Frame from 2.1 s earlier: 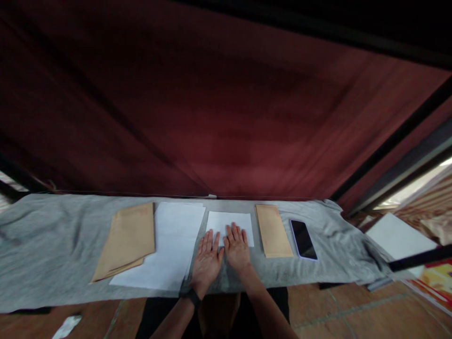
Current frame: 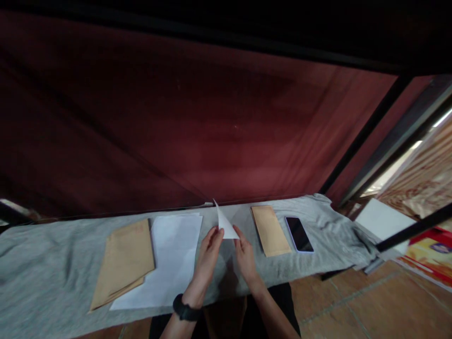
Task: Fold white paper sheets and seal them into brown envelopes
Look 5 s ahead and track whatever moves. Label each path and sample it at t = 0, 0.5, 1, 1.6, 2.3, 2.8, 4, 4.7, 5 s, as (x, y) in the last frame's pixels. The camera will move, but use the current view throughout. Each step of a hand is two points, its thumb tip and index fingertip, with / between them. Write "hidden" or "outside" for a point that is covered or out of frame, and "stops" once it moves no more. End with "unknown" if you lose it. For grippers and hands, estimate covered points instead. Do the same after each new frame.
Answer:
folded white paper sheet: (225, 224) (233, 243) (231, 250) stops
left hand: (219, 233)/(221, 228) (217, 256)/(216, 241) (209, 259)/(205, 243) (233, 252)/(229, 238) (223, 254)/(221, 238) (223, 254)/(221, 239) (233, 246)/(233, 231) (231, 249)/(229, 234) (221, 256)/(218, 239)
right hand: (237, 239)/(234, 227) (242, 251)/(234, 250) (241, 255)/(236, 246) (236, 256)/(231, 241) (228, 246)/(227, 234) (232, 265)/(229, 251) (241, 289)/(235, 273) (237, 267)/(236, 251) (237, 265)/(236, 251)

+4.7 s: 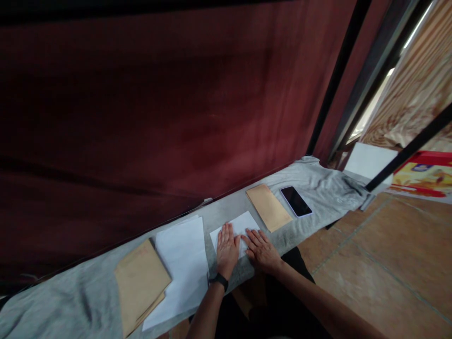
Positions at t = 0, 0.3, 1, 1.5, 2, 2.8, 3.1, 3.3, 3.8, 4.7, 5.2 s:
left hand: (237, 238)/(231, 225) (230, 247)/(222, 233) (244, 254)/(240, 238) (246, 256)/(242, 239) (250, 256)/(242, 239) (244, 254)/(239, 238) (235, 240)/(232, 228) (231, 239)/(225, 228) (228, 243)/(221, 231) (236, 265)/(228, 249) (248, 268)/(245, 249)
right hand: (247, 252)/(242, 238) (247, 250)/(242, 237) (236, 231)/(235, 220) (241, 238)/(237, 228) (242, 239)/(237, 228) (243, 240)/(239, 228) (243, 239)/(239, 226) (245, 238)/(243, 225) (239, 237)/(235, 225) (252, 252)/(249, 234) (256, 242)/(253, 231)

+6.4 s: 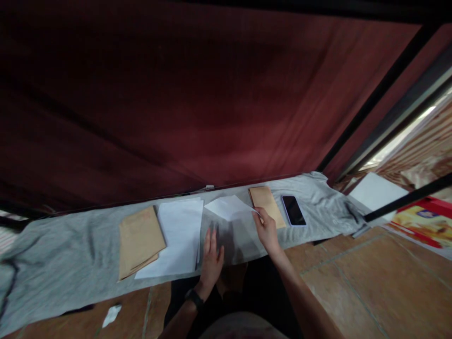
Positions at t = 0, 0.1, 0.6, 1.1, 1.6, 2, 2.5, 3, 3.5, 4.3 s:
folded white paper sheet: (230, 207) (232, 209) (238, 231) (239, 234) (239, 236) (240, 237) (239, 236) (245, 229) (237, 244) (236, 241)
left hand: (221, 247)/(215, 230) (217, 245)/(210, 229) (229, 246)/(234, 235) (238, 237)/(239, 224) (223, 235)/(223, 228) (227, 233)/(226, 231) (231, 232)/(228, 233) (223, 222)/(226, 220) (217, 257)/(231, 249) (222, 259)/(229, 257)
right hand: (253, 216)/(249, 213) (252, 222)/(246, 216) (248, 258)/(240, 255) (255, 261)/(244, 253) (264, 251)/(255, 237) (257, 244)/(255, 234) (255, 232)/(255, 228) (256, 222)/(256, 218) (258, 252)/(248, 247) (254, 254)/(247, 249)

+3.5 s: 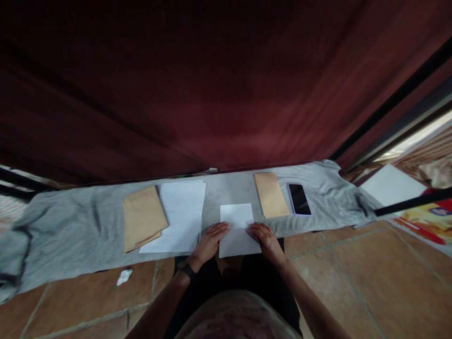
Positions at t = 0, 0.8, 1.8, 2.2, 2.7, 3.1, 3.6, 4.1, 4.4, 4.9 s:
folded white paper sheet: (238, 229) (237, 225) (236, 216) stops
left hand: (218, 239)/(232, 233) (222, 242)/(229, 240) (223, 219)/(222, 220) (223, 215)/(222, 217) (223, 215)/(222, 217) (229, 217)/(230, 207) (235, 221)/(235, 209) (228, 222)/(225, 208) stops
right hand: (258, 237)/(248, 232) (255, 239)/(248, 234) (251, 215)/(251, 217) (251, 212)/(252, 213) (241, 216)/(242, 207) (237, 221)/(240, 208) (241, 220)/(241, 208) (242, 220)/(246, 207) (231, 223)/(233, 210) (243, 223)/(247, 210)

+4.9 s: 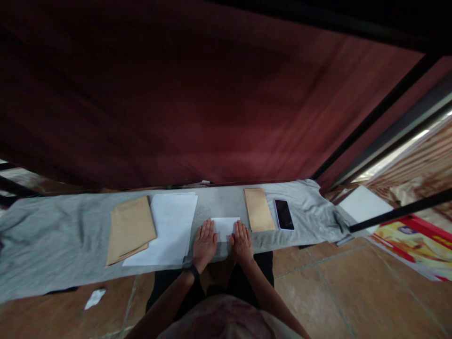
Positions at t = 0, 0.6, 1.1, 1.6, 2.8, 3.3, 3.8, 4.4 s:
left hand: (215, 236)/(213, 223) (224, 246)/(221, 230) (220, 247)/(219, 231) (234, 239)/(233, 225) (216, 232)/(210, 221) (213, 223)/(212, 222) (214, 232)/(216, 230) (214, 224)/(216, 212)
right hand: (231, 237)/(236, 223) (234, 238)/(240, 226) (225, 239)/(226, 226) (235, 241)/(234, 227) (229, 244)/(229, 230) (235, 225)/(233, 227) (239, 230)/(239, 230) (240, 238)/(242, 234)

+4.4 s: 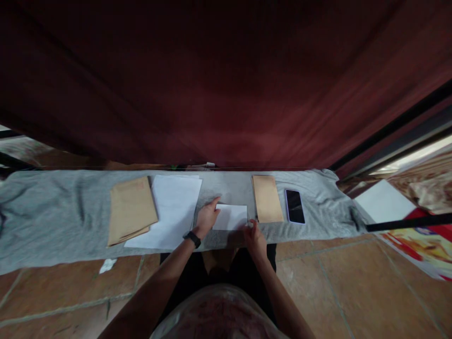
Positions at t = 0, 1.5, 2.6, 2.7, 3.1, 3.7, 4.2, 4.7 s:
left hand: (219, 211)/(221, 199) (224, 228)/(228, 213) (224, 222)/(224, 208) (222, 222)/(223, 208) (221, 222)/(222, 208) (218, 221)/(220, 207) (229, 228)/(229, 214) (221, 229)/(219, 214)
right hand: (246, 228)/(247, 223) (228, 225)/(230, 211) (235, 227)/(241, 212) (236, 227)/(242, 212) (224, 222)/(227, 210) (235, 223)/(243, 209) (237, 223)/(243, 210) (240, 225)/(246, 211)

